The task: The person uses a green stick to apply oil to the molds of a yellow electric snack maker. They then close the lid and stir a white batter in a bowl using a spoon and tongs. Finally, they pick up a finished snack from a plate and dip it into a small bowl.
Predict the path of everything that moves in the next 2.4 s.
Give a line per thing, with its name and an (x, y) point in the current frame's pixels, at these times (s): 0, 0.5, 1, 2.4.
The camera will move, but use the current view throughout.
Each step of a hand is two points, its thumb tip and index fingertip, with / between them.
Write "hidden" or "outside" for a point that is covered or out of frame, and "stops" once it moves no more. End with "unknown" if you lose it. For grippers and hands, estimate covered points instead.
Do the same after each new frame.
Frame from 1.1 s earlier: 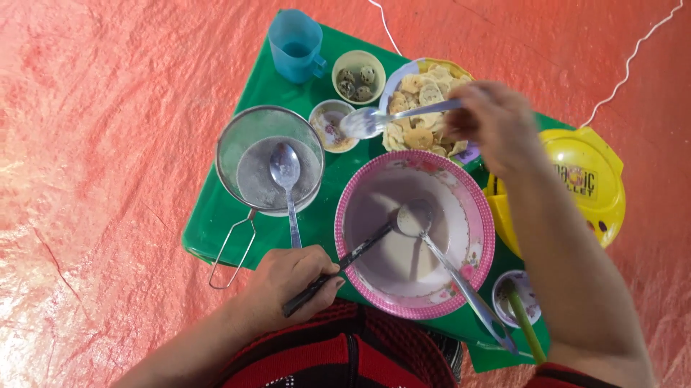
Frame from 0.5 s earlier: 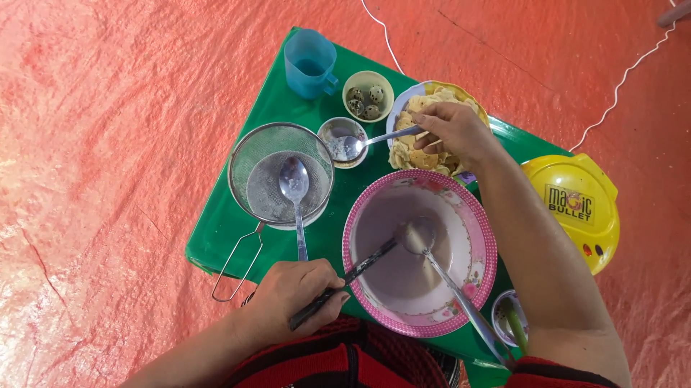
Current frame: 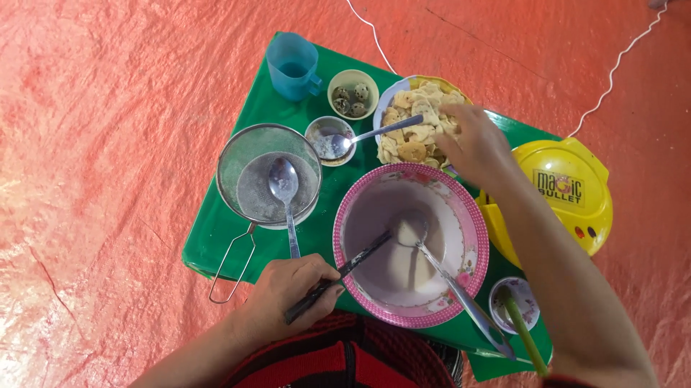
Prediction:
black tongs: (340, 274) (346, 265) (351, 270) (330, 258)
long metal ladle: (446, 278) (446, 278) (442, 285) (479, 261)
left hand: (338, 288)/(335, 281) (339, 278)/(337, 274) (351, 281)/(342, 283) (329, 264)/(322, 269)
right hand: (438, 139)/(437, 111) (496, 346)/(486, 300) (458, 354)/(469, 319) (513, 360)/(505, 342)

